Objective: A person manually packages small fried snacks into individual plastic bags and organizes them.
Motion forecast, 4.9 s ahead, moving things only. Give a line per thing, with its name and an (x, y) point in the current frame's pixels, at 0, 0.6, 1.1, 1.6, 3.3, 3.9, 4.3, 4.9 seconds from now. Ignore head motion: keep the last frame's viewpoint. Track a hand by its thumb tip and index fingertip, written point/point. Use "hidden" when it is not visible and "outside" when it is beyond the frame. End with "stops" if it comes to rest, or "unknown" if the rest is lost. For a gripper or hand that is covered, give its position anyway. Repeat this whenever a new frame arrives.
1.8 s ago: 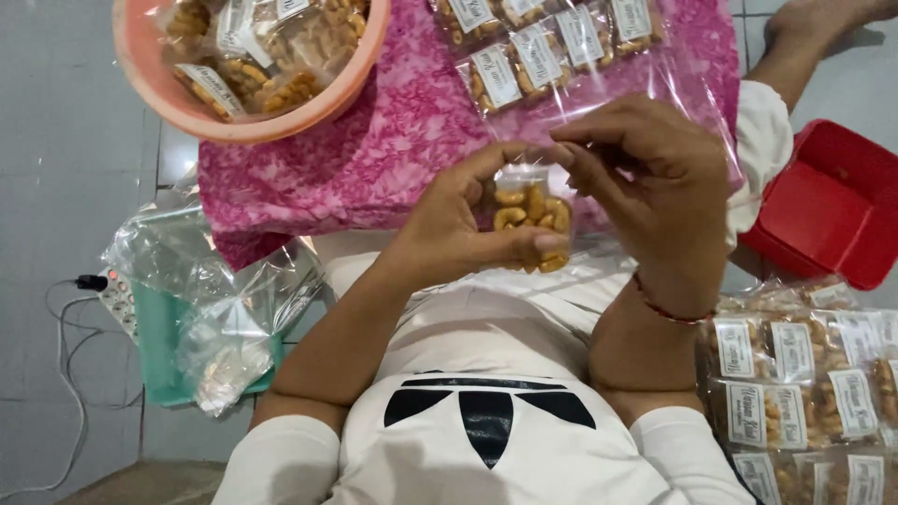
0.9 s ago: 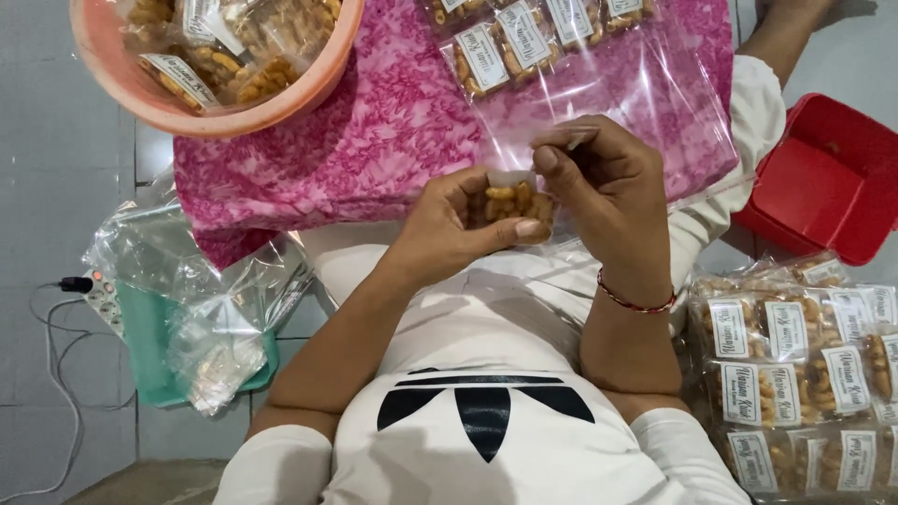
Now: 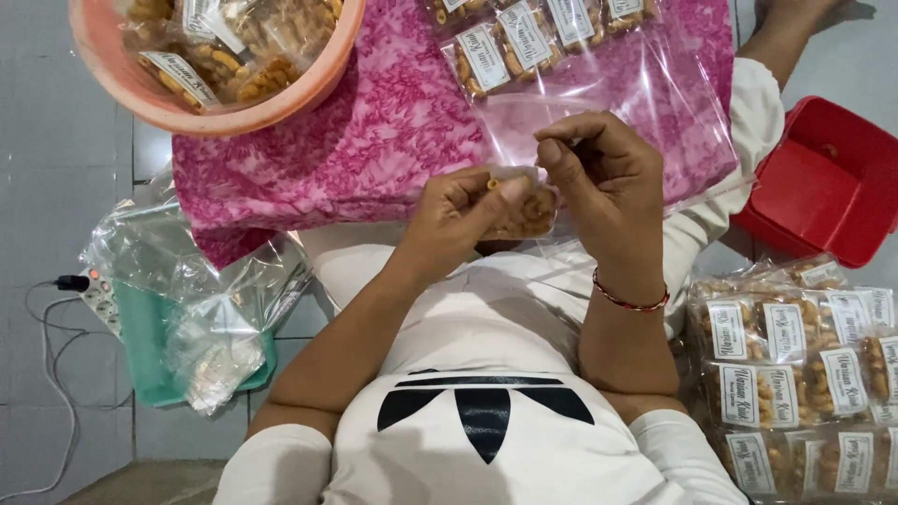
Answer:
small labeled packet of fried snacks: (519, 199) (519, 200) (529, 188) (528, 186) (497, 58) (606, 155) (614, 149) (590, 154)
left hand: (526, 189)/(525, 193) (523, 184)/(524, 191) (536, 226)/(534, 207) (535, 230)/(530, 203) (506, 132)/(516, 89) (576, 222)/(579, 198) (571, 210)/(572, 200) (581, 209)/(589, 186)
right hand: (543, 141)/(541, 136) (540, 137)/(535, 132) (560, 128)/(560, 114) (561, 128)/(565, 111) unknown

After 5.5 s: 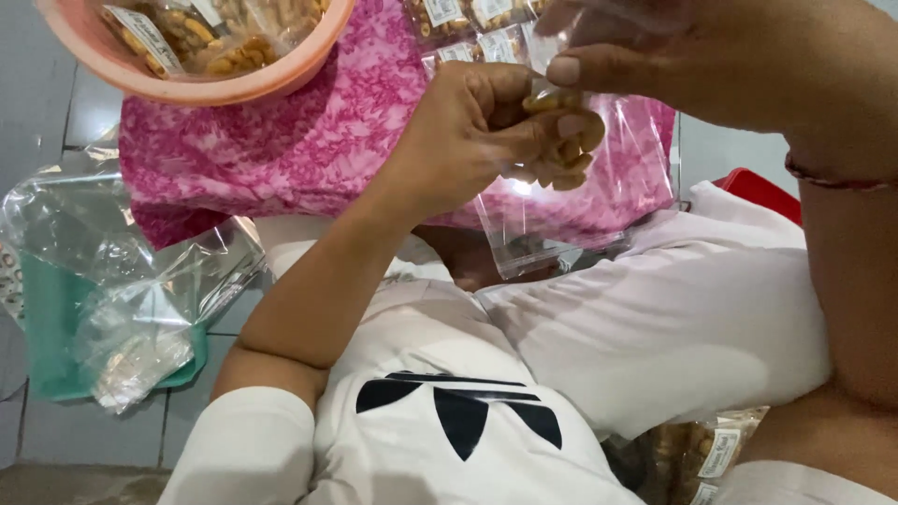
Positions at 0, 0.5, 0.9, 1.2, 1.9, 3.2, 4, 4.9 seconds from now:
small labeled packet of fried snacks: (558, 129) (558, 129) (557, 125) (550, 132) (542, 107) (539, 116) (551, 122) (555, 97)
left hand: (564, 134)/(566, 130) (564, 132)/(569, 130) (557, 131)/(556, 113) (550, 128)/(547, 120) (553, 161)/(555, 115) (538, 134)/(549, 114) (555, 157)/(564, 115) (528, 147)/(529, 126)
right hand: (561, 68)/(564, 40) (577, 80)/(579, 85) (588, 49)/(569, 46) (573, 87)/(557, 72) (568, 74)/(553, 62) (559, 89)/(544, 81) (573, 71)/(558, 60) (591, 36)/(581, 21)

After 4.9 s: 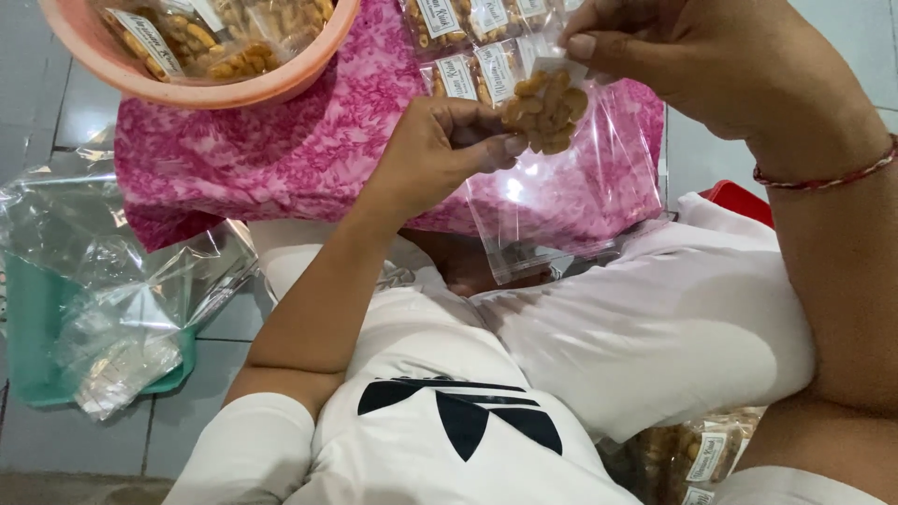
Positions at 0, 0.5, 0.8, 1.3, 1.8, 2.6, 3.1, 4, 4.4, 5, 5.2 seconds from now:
small labeled packet of fried snacks: (546, 104) (545, 103) (548, 105) (542, 121) (541, 127) (534, 122) (524, 124) (528, 126) (521, 121) (531, 86) (537, 44)
left hand: (518, 152)/(519, 131) (514, 147)/(515, 137) (516, 149)/(521, 138) (521, 152)/(527, 108) (520, 159)/(525, 108) (528, 137)/(532, 104) (512, 106)/(518, 77) (475, 93)/(481, 68) (479, 103)/(484, 73) (505, 108)/(460, 23) (518, 109)/(520, 69)
right hand: (582, 47)/(571, 33) (579, 45)/(571, 32) (579, 45)/(573, 29) (574, 71)/(558, 56) (564, 80)/(552, 69) (554, 86)/(540, 69) (561, 85)/(544, 66) (578, 75)/(552, 50) (578, 77)/(564, 72) (561, 86)/(559, 63) (536, 60)/(552, 40)

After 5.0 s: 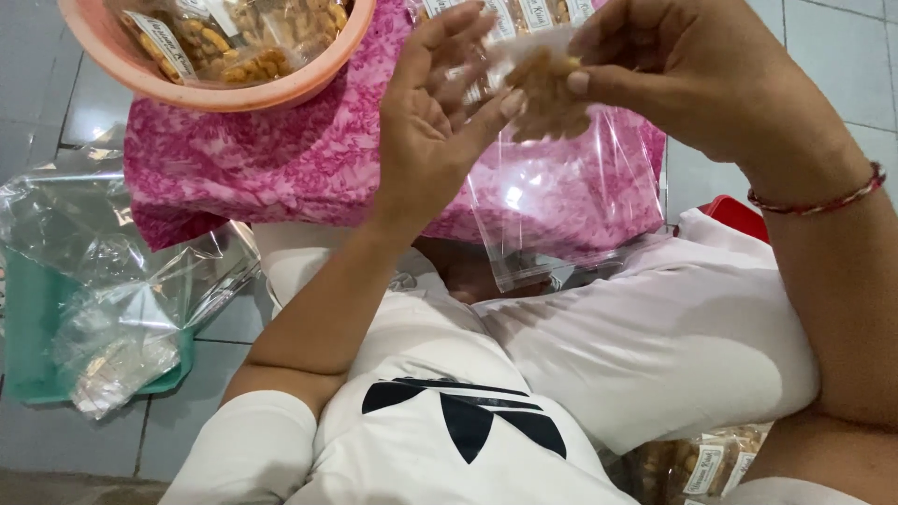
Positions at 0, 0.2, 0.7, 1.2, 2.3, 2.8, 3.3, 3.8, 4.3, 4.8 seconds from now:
small labeled packet of fried snacks: (544, 90) (552, 49) (528, 75) (568, 56) (581, 278) (520, 186) (465, 104) (446, 81) (442, 81) (438, 81)
large clear plastic bag of snack packets: (543, 112) (543, 112) (543, 112) (543, 112) (539, 119) (522, 119) (501, 108) (497, 101) (500, 101) (522, 100)
left hand: (517, 111)/(477, 25) (532, 113)/(534, 73) (491, 86)/(519, 63) (520, 101)/(498, 49) (548, 193)/(543, 193) (564, 187)/(549, 188) (565, 182)/(560, 172) (559, 168)/(555, 169) (556, 173)/(553, 174) (439, 96)/(453, 58)
right hand: (575, 91)/(573, 68) (550, 65)/(567, 45) (593, 16)/(594, 15) (616, 37)/(610, 32) (628, 269)/(610, 271) (551, 212)/(541, 196) (513, 134)/(508, 115) (484, 100)/(483, 76) (477, 102)/(467, 78) (476, 121)/(460, 87)

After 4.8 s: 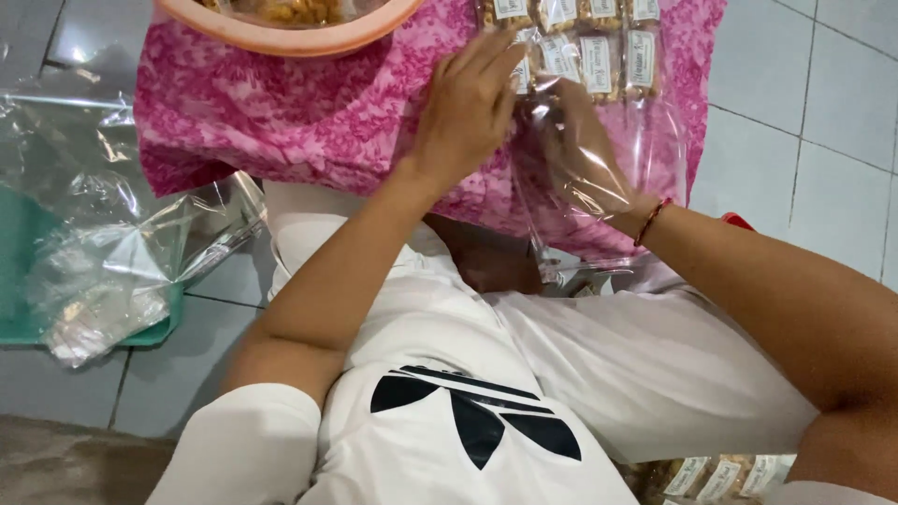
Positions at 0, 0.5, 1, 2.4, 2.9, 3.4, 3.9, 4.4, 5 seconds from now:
small labeled packet of fried snacks: hidden hidden hidden hidden hidden hidden (619, 133) (619, 130) (641, 153)
left hand: (507, 84)/(531, 45) (514, 101)/(521, 56) (515, 103)/(523, 58) unknown
right hand: (538, 117)/(533, 79) (517, 159)/(527, 98) (532, 179)/(559, 112) (693, 245)/(652, 179) (658, 225)/(625, 156) (631, 186)/(631, 60) (655, 126)/(660, 4) (675, 140)/(682, 64) (711, 64)/(705, 57)

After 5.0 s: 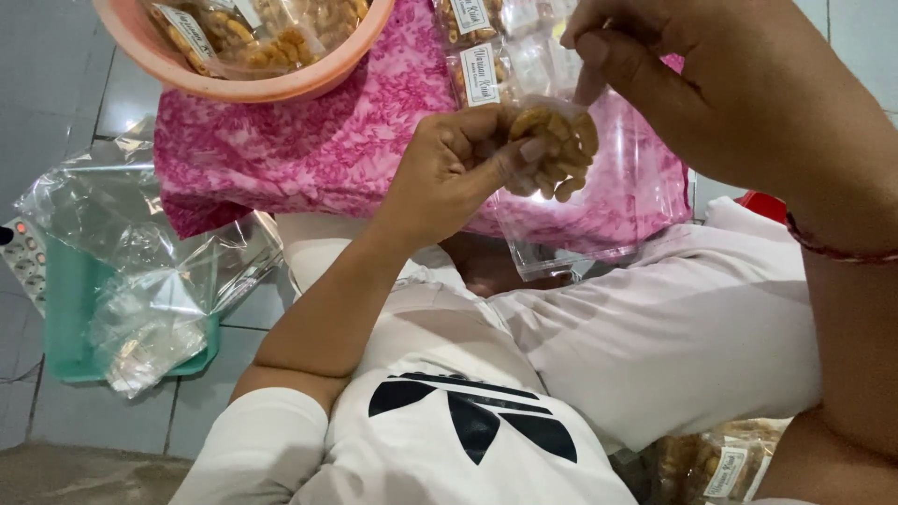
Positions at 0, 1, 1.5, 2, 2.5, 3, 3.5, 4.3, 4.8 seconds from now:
small labeled packet of fried snacks: (553, 144) (546, 171) (553, 169) (555, 180) (555, 177) (573, 174) (548, 182) (553, 169) (569, 156)
left hand: (529, 160)/(544, 140) (558, 186)/(558, 172) (556, 195)/(573, 148) (565, 174)/(582, 163) (538, 145)/(566, 135) (552, 160)/(580, 141) (570, 167)/(586, 160) (539, 143)/(563, 139) (549, 185)/(563, 168)
right hand: (588, 52)/(581, 47) (593, 97)/(576, 100) (580, 91)/(570, 82) (564, 114)/(547, 104) (573, 91)/(564, 81) (563, 109)/(541, 93) (550, 130)/(539, 125) (605, 75)/(597, 78) (611, 66)/(598, 72)

